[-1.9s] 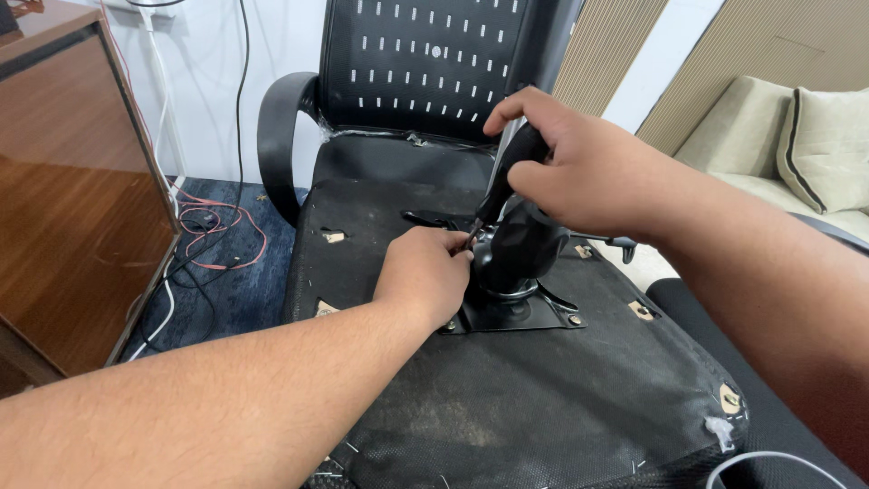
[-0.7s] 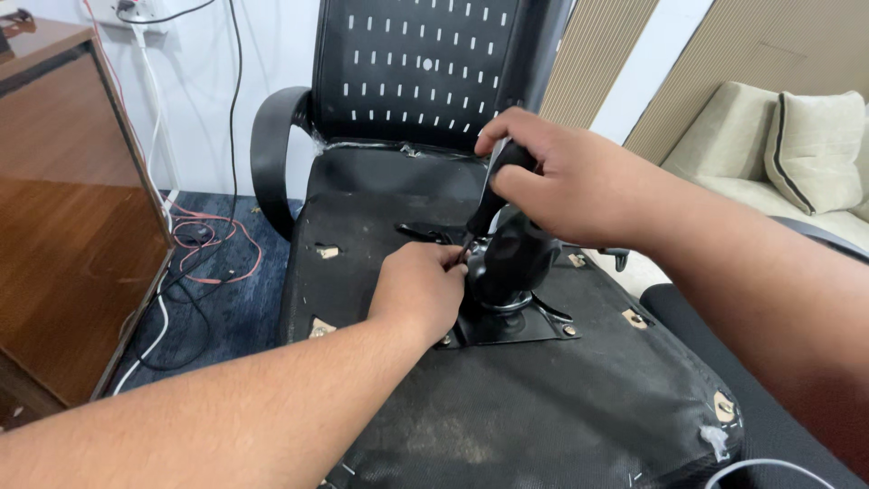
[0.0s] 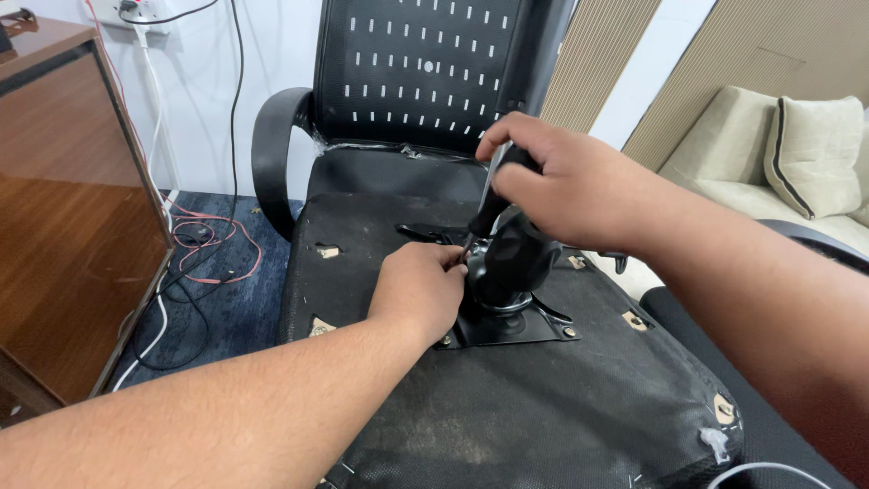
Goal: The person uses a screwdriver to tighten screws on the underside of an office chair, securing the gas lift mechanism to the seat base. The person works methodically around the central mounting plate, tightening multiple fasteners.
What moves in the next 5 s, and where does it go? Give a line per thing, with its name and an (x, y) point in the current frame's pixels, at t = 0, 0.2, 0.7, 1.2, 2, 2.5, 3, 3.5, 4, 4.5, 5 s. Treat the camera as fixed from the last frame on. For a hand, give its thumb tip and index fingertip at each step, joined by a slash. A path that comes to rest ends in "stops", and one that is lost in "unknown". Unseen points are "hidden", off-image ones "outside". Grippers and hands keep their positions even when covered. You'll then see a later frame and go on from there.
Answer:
right hand: (512, 187)/(495, 166) (491, 181)/(494, 168) (515, 184)/(490, 163) (510, 182)/(511, 174) (496, 188)/(492, 167) (507, 189)/(486, 162) (495, 171)/(504, 168) (498, 192)/(475, 160) (505, 186)/(497, 158) (491, 169)/(492, 161) (496, 189)/(474, 154)

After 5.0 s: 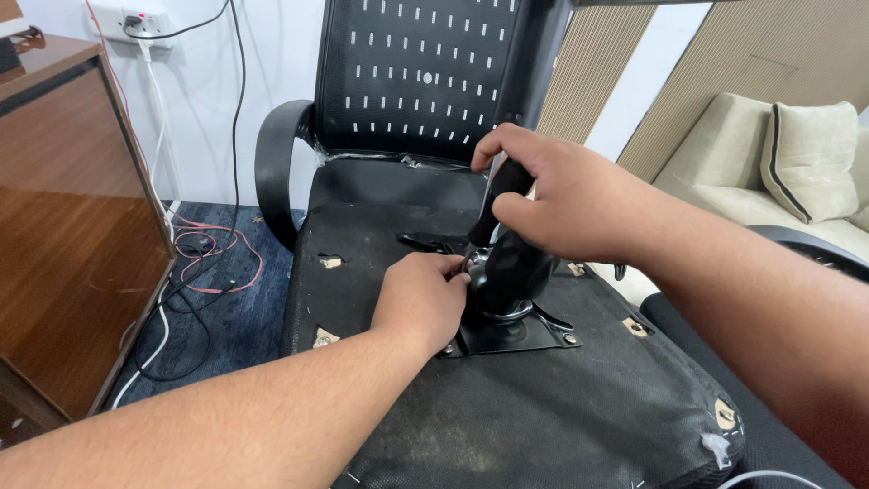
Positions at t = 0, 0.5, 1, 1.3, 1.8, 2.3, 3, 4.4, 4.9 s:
right hand: (494, 199)/(472, 165) (496, 183)/(505, 188) (499, 190)/(507, 186) (492, 185)/(503, 186) (501, 197)/(491, 177) (504, 198)/(477, 171) (504, 202)/(482, 180) (497, 188)/(496, 179) (509, 207)/(491, 176)

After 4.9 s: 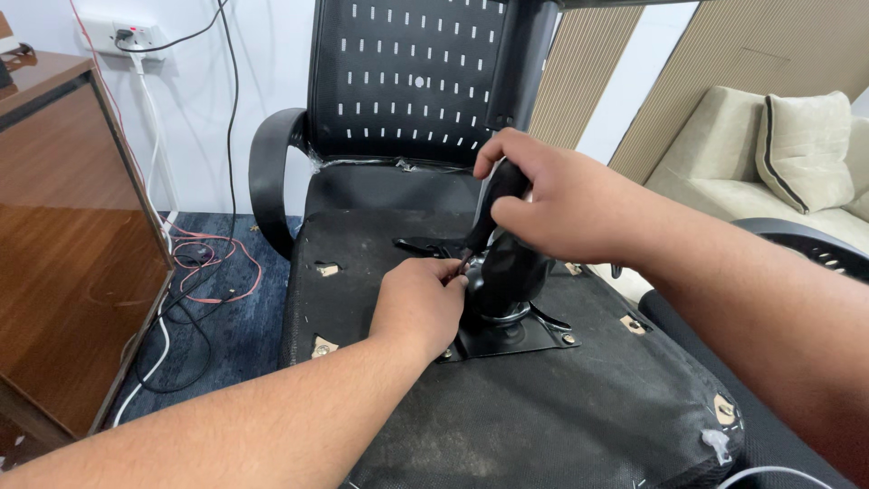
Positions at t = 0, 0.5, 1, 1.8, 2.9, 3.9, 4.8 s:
right hand: (501, 209)/(483, 178) (487, 185)/(500, 181) (485, 198)/(488, 181) (490, 204)/(471, 176) (499, 209)/(478, 173) (481, 190)/(490, 188) (477, 172)/(482, 144)

